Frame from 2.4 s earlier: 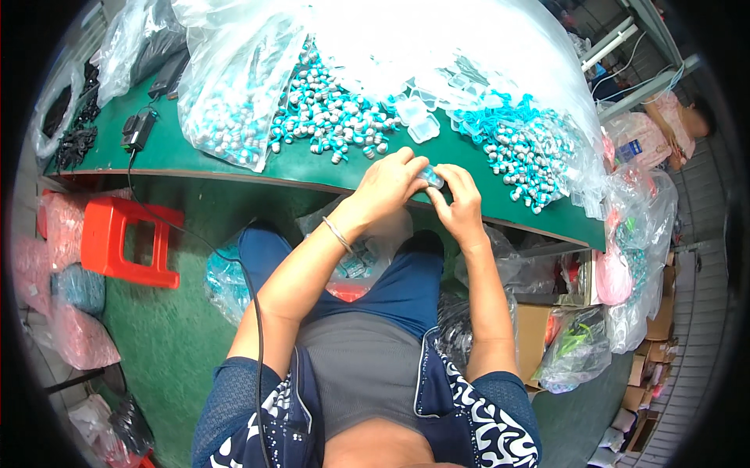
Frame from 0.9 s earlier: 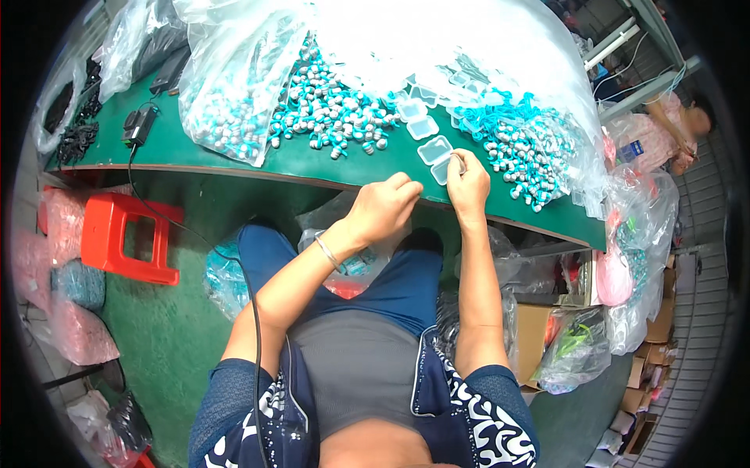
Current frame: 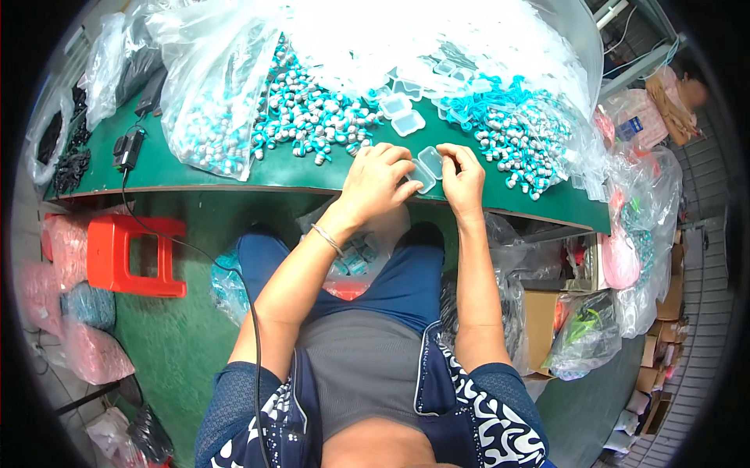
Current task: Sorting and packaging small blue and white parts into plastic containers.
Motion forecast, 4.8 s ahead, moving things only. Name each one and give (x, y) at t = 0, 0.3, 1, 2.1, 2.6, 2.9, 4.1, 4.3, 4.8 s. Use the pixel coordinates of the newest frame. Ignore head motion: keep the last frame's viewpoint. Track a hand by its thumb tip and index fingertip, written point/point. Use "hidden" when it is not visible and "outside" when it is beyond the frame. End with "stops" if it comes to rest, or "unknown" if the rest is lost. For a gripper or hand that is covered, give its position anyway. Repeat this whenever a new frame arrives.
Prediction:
clear hinged plastic case: (425, 171) (420, 163) (418, 161) stops
coiled blue cord: hidden hidden (468, 117) (413, 164) stops
blue and silver earplug: hidden hidden hidden hidden hidden hidden (379, 161) (404, 167) (411, 171)
left hand: (418, 186)/(409, 170) (416, 183)/(402, 170) (419, 185)/(406, 168) (413, 183)/(410, 155) (398, 168)/(398, 146) (355, 156)/(350, 146) (374, 170)/(373, 162) (401, 167)/(400, 161) (404, 174)/(402, 167)
right hand: (447, 157)/(441, 148) (441, 158)/(438, 146) (466, 125)/(478, 116) (425, 170)/(425, 162) (440, 161)/(439, 148) (438, 163)/(436, 152) (435, 167)/(438, 163) (427, 170)/(429, 166) (427, 172)/(429, 168)

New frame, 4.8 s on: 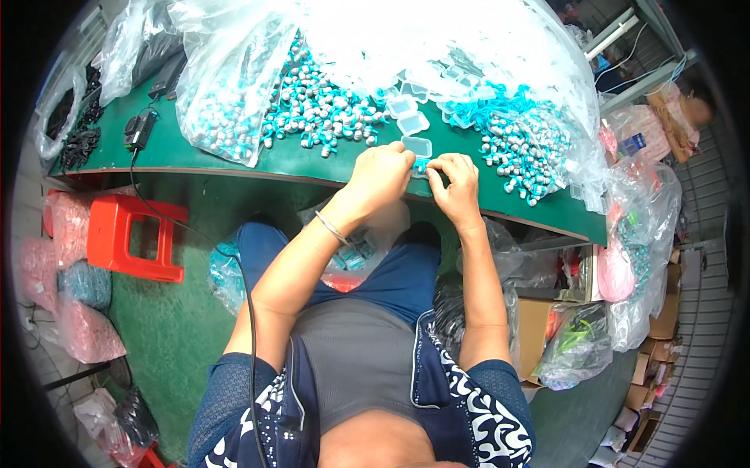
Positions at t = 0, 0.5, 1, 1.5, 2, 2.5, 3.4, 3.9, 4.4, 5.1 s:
clear hinged plastic case: (417, 158) (418, 159) (419, 158) (419, 170) (415, 171) (389, 234) hidden hidden hidden hidden
clear hinged plastic case: (407, 115) (407, 115) (407, 115) (407, 115) (407, 115) (405, 115) (435, 162) (426, 158) stops
coiled blue cord: hidden hidden hidden hidden hidden hidden hidden hidden (466, 107) (425, 162)
left hand: (406, 172)/(405, 165) (408, 181)/(410, 160) (408, 181)/(412, 158) (410, 180)/(413, 156) (408, 175)/(405, 165) (386, 239)/(378, 229) (389, 179)/(389, 169) (424, 184)/(421, 154) (421, 180)/(419, 158) (419, 183)/(415, 158)
right hand: (429, 171)/(430, 168) (437, 162)/(436, 155) (430, 151)/(432, 141) (423, 179)/(428, 164) (417, 175)/(417, 163) (409, 116)/(406, 108) (451, 172)/(451, 162) (464, 133)/(465, 129) (468, 107)/(470, 106) (437, 168)/(437, 162)

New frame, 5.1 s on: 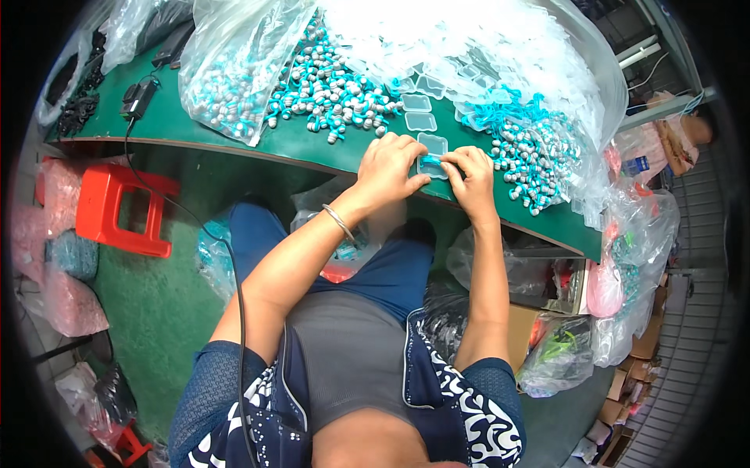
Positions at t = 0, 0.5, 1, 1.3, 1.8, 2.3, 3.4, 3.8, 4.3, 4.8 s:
coiled blue cord: (432, 159) (430, 164) (434, 165) (434, 165) (455, 151) (454, 157) (428, 167) (424, 170) (424, 170) (430, 169)
left hand: (424, 180)/(423, 154) (426, 180)/(424, 154) (426, 179)/(424, 154) (425, 181)/(423, 155) (428, 184)/(422, 154) (418, 170)/(426, 137) (428, 185)/(423, 157) (423, 187)/(423, 158) (423, 187)/(424, 158) (383, 135)/(387, 125)
right hand: (444, 167)/(445, 160) (441, 168)/(444, 160) (447, 186)/(456, 159) (448, 179)/(451, 160) (465, 159)/(468, 153) (459, 165)/(461, 165) (441, 171)/(442, 164) (432, 172)/(433, 165) (433, 172)/(432, 165) (468, 166)/(464, 159)

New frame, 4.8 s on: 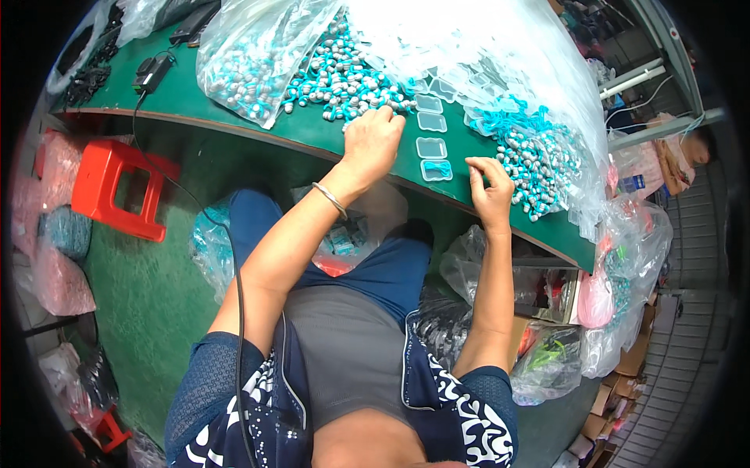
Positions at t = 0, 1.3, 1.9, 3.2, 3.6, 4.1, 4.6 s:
clear hinged plastic case: (434, 159) (434, 159) (434, 159) (436, 157) (437, 169) (429, 171) (382, 230)
blue and silver earplug: hidden (406, 154) (433, 170) (433, 171) (429, 176) hidden hidden
blue and silver earplug: hidden (468, 171) (442, 172) (444, 172) (441, 182) hidden hidden
left hand: (394, 131)/(398, 122) (402, 155)/(401, 150) (431, 173)/(430, 167) (427, 181)/(433, 158) (430, 181)/(436, 148) (425, 175)/(418, 166) (376, 234)/(373, 223)
right hand: (473, 168)/(470, 161) (473, 178)/(474, 169) (447, 176)/(447, 169) (449, 152)/(450, 141) (448, 164)/(452, 153) (431, 177)/(432, 168) (421, 124)/(434, 115)

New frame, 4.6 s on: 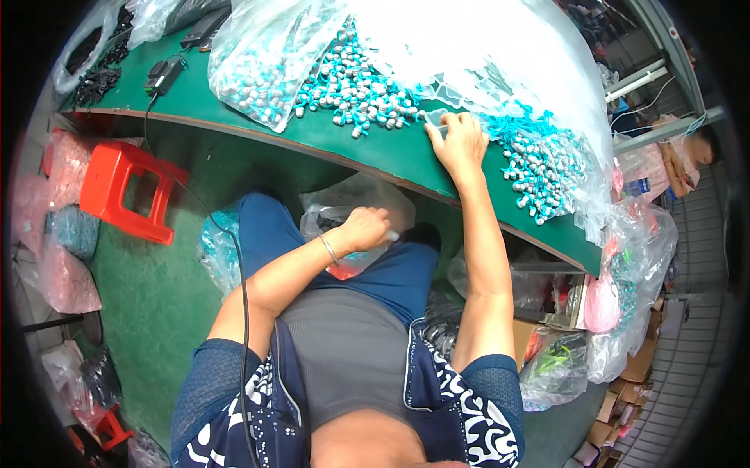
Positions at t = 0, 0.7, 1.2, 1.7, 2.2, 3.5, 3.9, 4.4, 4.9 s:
clear hinged plastic case: (438, 124) (441, 152) stops
coiled blue cord: hidden hidden (429, 92) (436, 154) stops
blue and silver earplug: hidden hidden hidden hidden hidden (410, 147) (416, 149) (429, 157) (430, 163)
blue and silver earplug: hidden hidden hidden hidden hidden (508, 171) (504, 175) (469, 169) (439, 167)
left hand: (384, 239)/(382, 228) (423, 162)/(428, 143) (423, 170)/(425, 156) (424, 169)/(421, 156) (422, 168)/(427, 147) (404, 152)/(404, 147) (408, 153)/(409, 146) (422, 158)/(428, 154) (427, 164)/(435, 143)
right hand: (429, 130)/(442, 121) (460, 158)/(453, 152) (427, 101)/(432, 90) (447, 168)/(449, 161) (443, 166)/(444, 159) (504, 177)/(508, 172) (501, 181)/(504, 173) (468, 177)/(474, 172) (439, 170)/(441, 163)

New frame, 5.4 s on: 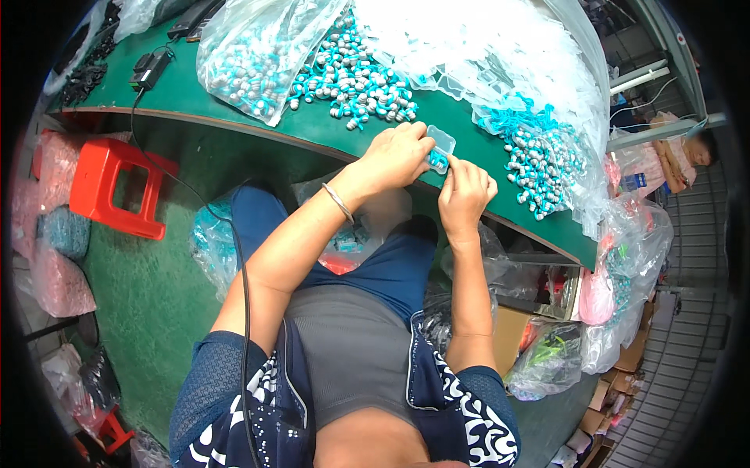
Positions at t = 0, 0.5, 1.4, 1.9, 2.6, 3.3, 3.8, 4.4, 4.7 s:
clear hinged plastic case: (438, 150) (437, 151) (434, 163) (370, 230) hidden hidden hidden hidden hidden
clear hinged plastic case: hidden hidden hidden (499, 133) (442, 148) (428, 139) stops
coiled blue cord: hidden hidden hidden hidden (462, 152) (437, 153) (438, 159) (428, 167) (434, 156)
left hand: (421, 164)/(427, 146) (422, 169)/(428, 148) (433, 165)/(422, 157) (369, 233)/(362, 224) (386, 131)/(390, 123) (406, 121)/(408, 117) (406, 127)/(415, 121) (412, 143)/(420, 134) (414, 146)/(423, 138)
right hand: (449, 172)/(450, 156) (455, 148)/(456, 133) (441, 159)/(438, 157) (500, 142)/(508, 134) (446, 164)/(451, 156) (444, 166)/(447, 147) (449, 166)/(455, 146) (438, 173)/(440, 163) (448, 166)/(449, 160)

